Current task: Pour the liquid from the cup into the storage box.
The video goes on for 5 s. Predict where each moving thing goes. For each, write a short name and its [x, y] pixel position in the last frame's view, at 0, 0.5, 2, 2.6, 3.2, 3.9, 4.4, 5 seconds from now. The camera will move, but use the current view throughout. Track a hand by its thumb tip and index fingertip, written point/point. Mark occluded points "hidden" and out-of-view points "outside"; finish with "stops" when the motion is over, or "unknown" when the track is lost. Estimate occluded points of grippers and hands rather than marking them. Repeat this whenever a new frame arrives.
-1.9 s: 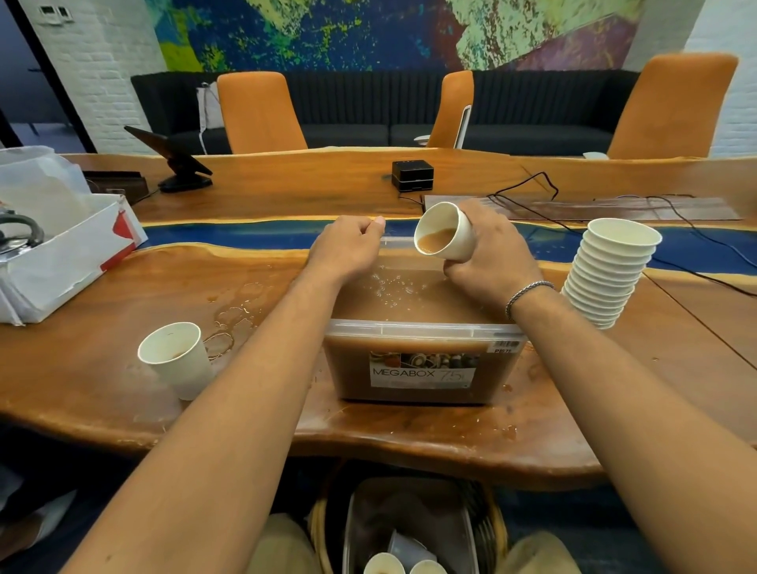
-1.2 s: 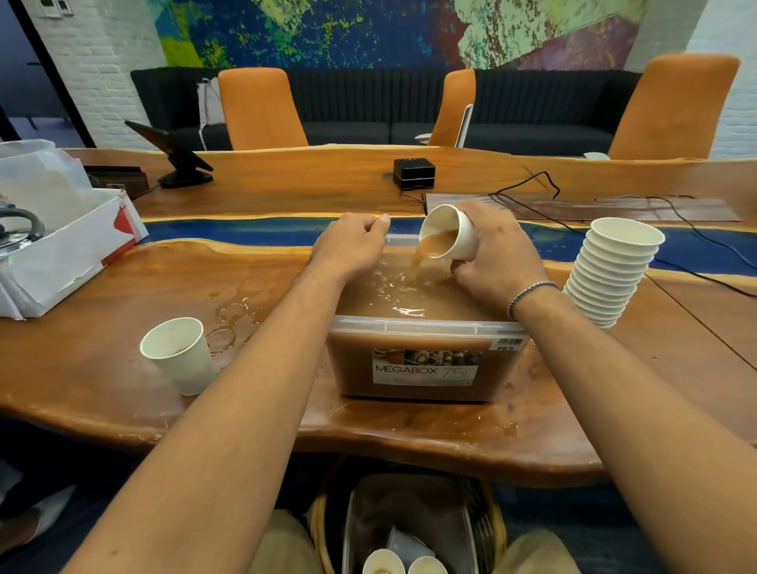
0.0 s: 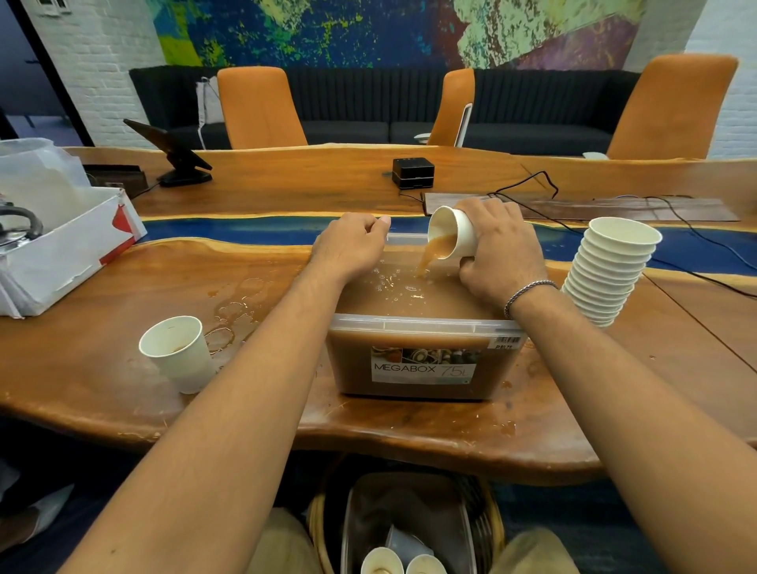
white paper cup: [453, 234] [451, 233] [472, 185] [661, 162] [623, 228] stops
white paper cup: [179, 354] [179, 354] [179, 354] [179, 354] [179, 354] [179, 354] [184, 350] [256, 183]
left hand: [386, 212]/[384, 242] [385, 211]/[385, 236] [432, 153]/[446, 179] [653, 116]/[624, 110] [585, 153]/[577, 200] [183, 284]/[187, 306] [176, 319]/[188, 326] [227, 151]/[233, 161]
right hand: [454, 263]/[458, 207] [452, 260]/[456, 205] [452, 220]/[486, 177] [631, 179]/[688, 112] [585, 194]/[640, 134] [220, 290]/[218, 234] [155, 360]/[194, 333] [210, 192]/[247, 157]

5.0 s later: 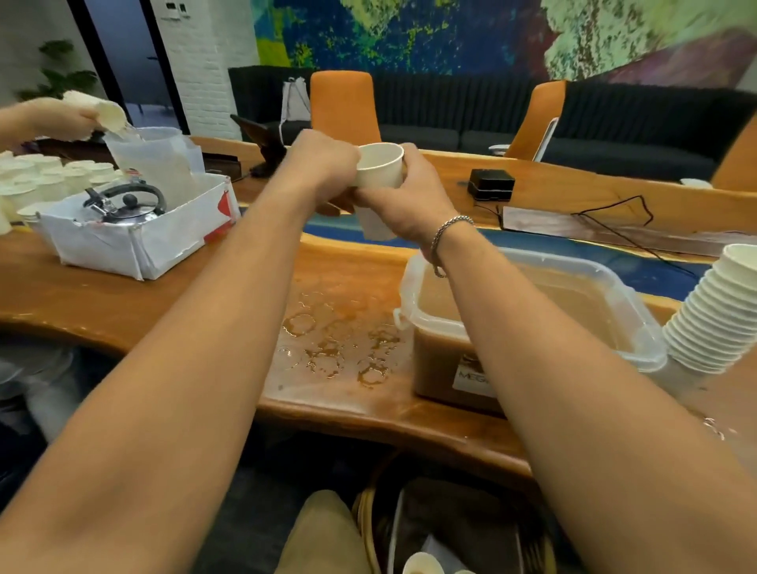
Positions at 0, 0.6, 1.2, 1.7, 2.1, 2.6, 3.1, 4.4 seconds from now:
white paper cup: [378, 187] [564, 216] [560, 241] [552, 252] stops
left hand: [352, 154]/[352, 163] [490, 185]/[499, 212] [486, 205]/[488, 230] stops
right hand: [339, 191]/[372, 162] [528, 232]/[563, 187] [532, 270]/[560, 218] [526, 284]/[550, 225] [526, 284]/[550, 225] [528, 285]/[550, 225] [531, 286]/[548, 226] [537, 278]/[545, 222]

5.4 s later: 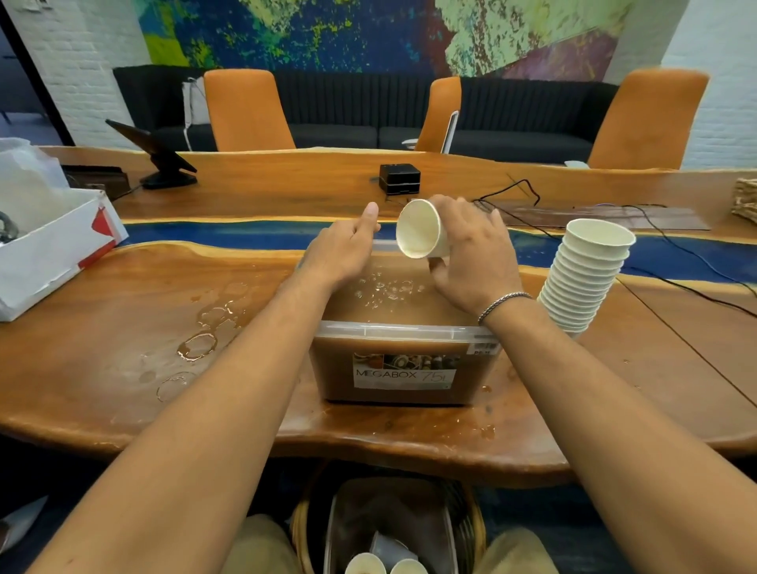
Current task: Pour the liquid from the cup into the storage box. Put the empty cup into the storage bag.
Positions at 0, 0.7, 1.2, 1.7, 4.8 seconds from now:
white paper cup: [423, 230] [636, 162] [608, 234] [609, 242] hidden
stack of white paper cups: [578, 285] [578, 285] [584, 296] [588, 305] hidden
left hand: [372, 200]/[381, 227] [619, 112]/[620, 129] [610, 198]/[577, 212] [599, 241]/[583, 231] [404, 529]/[401, 529]
right hand: [431, 260]/[428, 203] [598, 177]/[647, 120] [572, 278]/[608, 236] [547, 340]/[581, 306] [415, 512]/[419, 523]

